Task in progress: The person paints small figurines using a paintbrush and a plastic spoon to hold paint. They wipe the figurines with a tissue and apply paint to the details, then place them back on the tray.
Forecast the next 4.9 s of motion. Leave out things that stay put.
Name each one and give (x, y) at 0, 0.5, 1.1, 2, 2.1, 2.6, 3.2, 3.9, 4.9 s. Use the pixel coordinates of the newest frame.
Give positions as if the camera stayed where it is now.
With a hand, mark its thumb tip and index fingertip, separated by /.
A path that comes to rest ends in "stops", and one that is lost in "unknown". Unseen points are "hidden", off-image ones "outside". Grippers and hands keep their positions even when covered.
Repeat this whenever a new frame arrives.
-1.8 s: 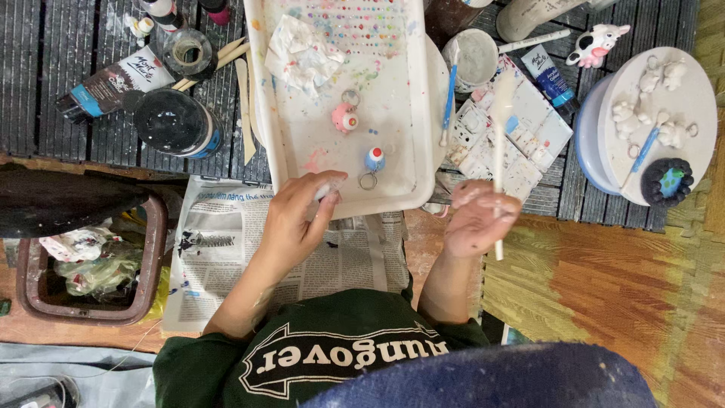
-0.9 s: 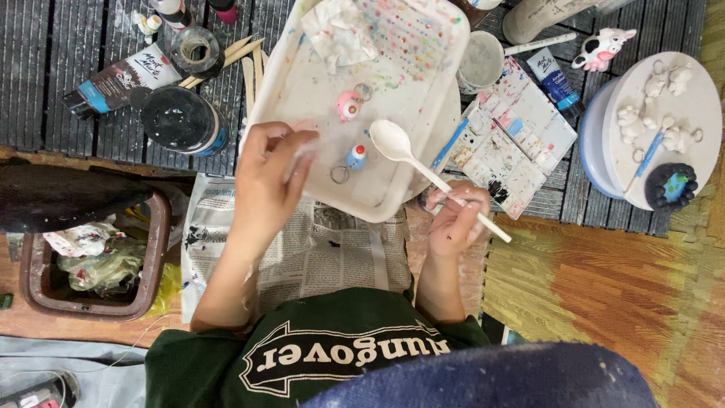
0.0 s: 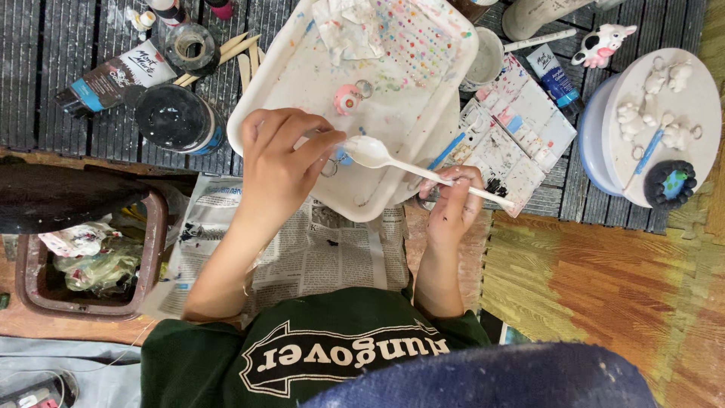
white plastic spoon: (421, 172) (420, 172) (420, 170) (451, 153) (447, 151) (439, 152) (434, 157) (424, 163) (420, 167)
small clear plastic bottle: (330, 142) hidden hidden (322, 169) (310, 158) (312, 154) (330, 119) (346, 113) (350, 92)
left hand: (332, 150)/(338, 136) (326, 147)/(339, 131) (329, 152)/(340, 140) (335, 172)/(326, 152) (322, 157)/(313, 142) (326, 155)/(314, 138) (323, 131)/(333, 109) (347, 121)/(358, 105) (354, 104)/(366, 85)
right hand: (465, 178)/(449, 177) (462, 176)/(446, 176) (460, 176)/(443, 176) (490, 158)/(474, 157) (478, 154)/(464, 152) (467, 162)/(456, 154) (461, 170)/(449, 162) (442, 184)/(439, 175) (434, 187)/(429, 180)

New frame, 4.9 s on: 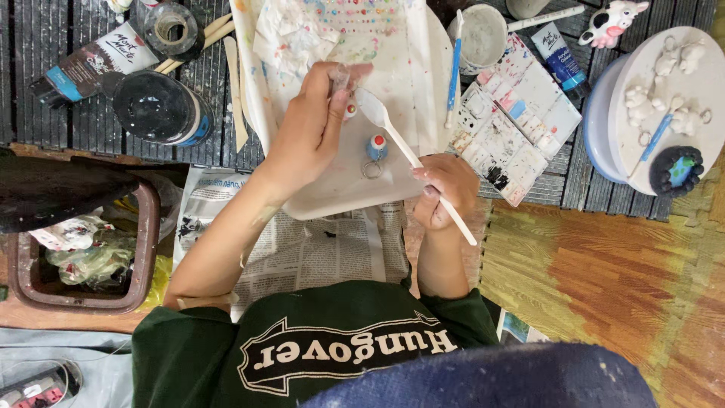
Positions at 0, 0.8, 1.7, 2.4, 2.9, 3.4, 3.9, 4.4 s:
white plastic spoon: (413, 160) (411, 166) (403, 173) (399, 177) (394, 179) (398, 173) (410, 164) (414, 157)
small clear plastic bottle: (338, 80) (330, 81) (325, 89) (326, 89) (324, 89) (322, 88) stops
left hand: (342, 93)/(354, 72) (333, 89)/(343, 72) (330, 101)/(339, 85) (329, 99)/(336, 86) (326, 99)/(333, 85) (324, 100)/(331, 85) stops
right hand: (428, 181)/(424, 173) (427, 189)/(420, 177) (410, 195)/(409, 184) (402, 210)/(401, 188) (392, 215)/(396, 188) (402, 197)/(401, 186) (431, 188)/(420, 178) (445, 184)/(425, 172)

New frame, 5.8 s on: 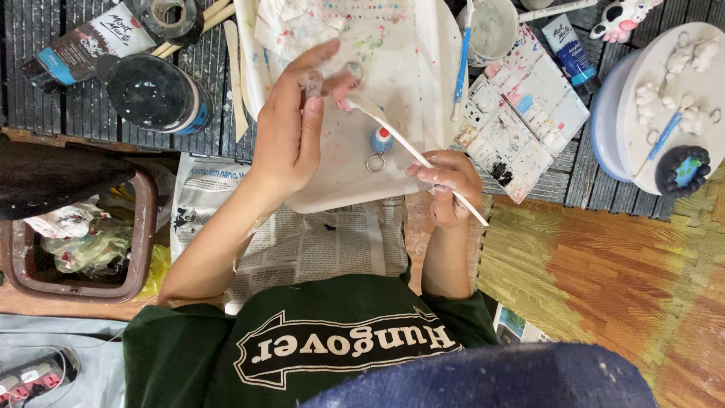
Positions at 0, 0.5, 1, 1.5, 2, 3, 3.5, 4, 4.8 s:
white plastic spoon: (419, 156) (422, 141) (422, 136) (467, 130) (472, 127) (450, 159) (461, 158) (460, 154) (466, 149)
paint-stained white tray: (346, 79) (359, 72) (355, 73) (349, 79) (341, 93) (342, 90) (341, 92) (343, 91) (347, 89)
small clear plastic bottle: (313, 86) (242, 105) (227, 132) (214, 154) (250, 146) (248, 142) (259, 153) (278, 153) (274, 152)
left hand: (313, 91)/(323, 80) (242, 111)/(262, 104) (226, 135)/(243, 132) (218, 155)/(234, 152) (253, 152)/(268, 145) (250, 148)/(268, 143) (262, 159)/(275, 151) (283, 157)/(286, 150) (277, 157)/(280, 148)
right hand: (441, 183)/(426, 172) (457, 173)/(436, 163) (449, 163)/(437, 144) (500, 166)/(491, 149) (503, 160)/(494, 144) (475, 176)/(468, 167) (492, 173)/(484, 167) stops

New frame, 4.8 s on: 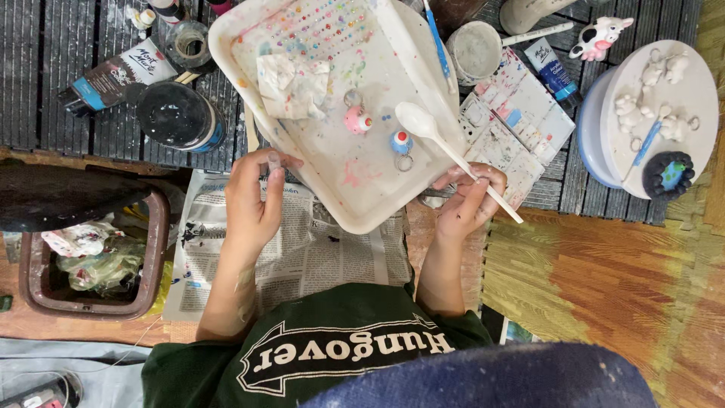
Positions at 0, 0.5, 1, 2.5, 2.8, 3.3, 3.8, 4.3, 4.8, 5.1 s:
white plastic spoon: (454, 155) (457, 151) (455, 159) (447, 162) (442, 164) (447, 163) (451, 163) (456, 91) (419, 81) (420, 80)
paint-stained white tray: (340, 102) (338, 103) (338, 104) (349, 86) (351, 86) (347, 90) (336, 100) (334, 101) (331, 104) (332, 107)
small clear plastic bottle: (274, 162) (274, 159) (272, 157) (243, 164) (254, 165) (247, 163) (258, 170) (265, 168) (280, 172) (282, 173)
left hand: (278, 167)/(280, 158) (280, 164)/(284, 158) (278, 159)/(281, 154) (250, 165)/(252, 160) (259, 169)/(267, 165) (251, 165)/(258, 156) (262, 171)/(266, 164) (267, 172)/(273, 167) (284, 177)/(289, 170) (288, 180)/(292, 172)
right hand: (485, 179)/(475, 170) (485, 178)/(477, 169) (478, 182)/(472, 171) (486, 175)/(471, 171) (478, 173)/(468, 170) (485, 175)/(477, 172) (490, 178)/(481, 173) (426, 132)/(456, 124) (411, 131)/(421, 105) (411, 132)/(423, 109)

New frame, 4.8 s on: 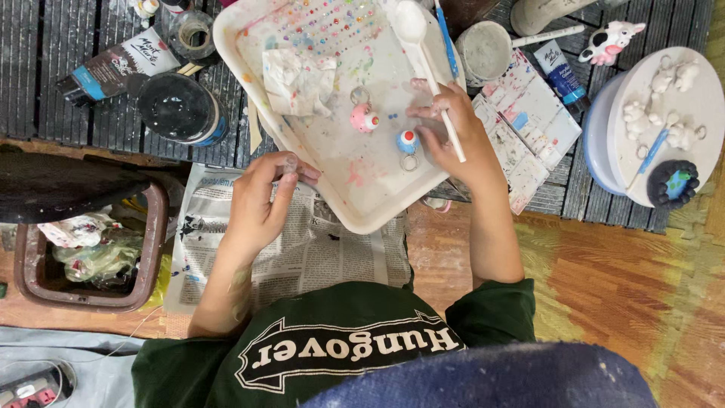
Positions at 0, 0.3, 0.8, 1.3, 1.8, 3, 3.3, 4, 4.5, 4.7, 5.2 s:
white plastic spoon: (432, 79) (433, 79) (478, 79) (403, 143) (398, 141) (472, 112) (461, 128) (444, 162) (459, 159) (468, 158) (473, 162)
paint-stained white tray: (342, 100) (343, 102) (346, 105) (345, 106) (345, 106) (345, 104) (346, 105) (355, 102) (358, 101) (360, 104) (363, 108)
small clear plastic bottle: (289, 167) (291, 168) (285, 173) (354, 184) (354, 181) (278, 117) (278, 104) (308, 141) (322, 158) (330, 167) (306, 167)
left hand: (293, 171)/(298, 165) (297, 175)/(301, 166) (292, 176)/(294, 171) (357, 192)/(355, 175) (359, 190)/(358, 172) (276, 137)/(278, 112) (283, 115)/(278, 87) (310, 150)/(303, 133) (324, 166)/(320, 150) (329, 175)/(326, 158) (308, 174)/(304, 154)
right hand: (420, 130)/(433, 104) (421, 130)/(435, 108) (432, 126)/(472, 111) (369, 188)/(406, 180) (375, 186)/(405, 186) (450, 158)/(459, 155) (466, 173)/(470, 156) (467, 182)/(461, 176) (485, 181)/(478, 175) (493, 179)/(485, 174) (501, 184)/(492, 178)

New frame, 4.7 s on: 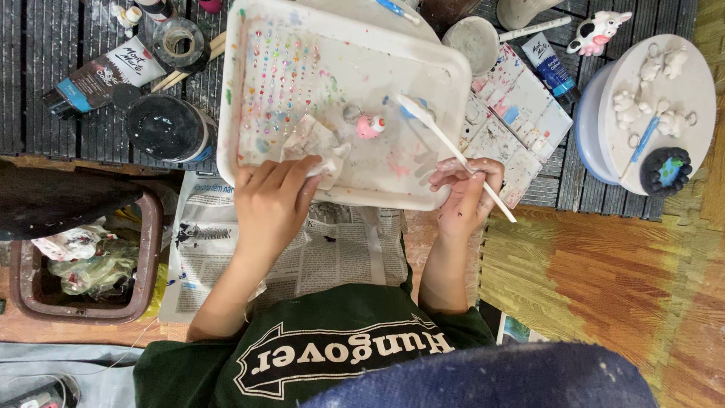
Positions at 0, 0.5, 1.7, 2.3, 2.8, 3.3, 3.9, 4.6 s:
white plastic spoon: (457, 153) (462, 157) (444, 160) (469, 127) (436, 54) (398, 54) stops
small clear plastic bottle: (316, 169) (291, 170) (273, 177) (273, 177) (273, 177) (273, 177) (267, 185) (267, 181)
blue figurine keychain: (412, 108) (412, 108) (412, 108) (412, 108) (412, 108) (412, 108) (412, 108) (440, 116)
left hand: (317, 177)/(313, 160) (295, 177)/(289, 157) (371, 173)/(347, 99) (302, 172)/(294, 140) (282, 181)/(276, 157) (288, 181)/(281, 161) (287, 184)/(281, 177) (286, 175)/(281, 168)
right hand: (482, 173)/(474, 168) (490, 178)/(481, 172) (470, 173)/(456, 169) (508, 127)/(474, 124) (441, 34)/(420, 45) (485, 97)/(490, 78) (433, 128)/(453, 96) (424, 132)/(433, 109)

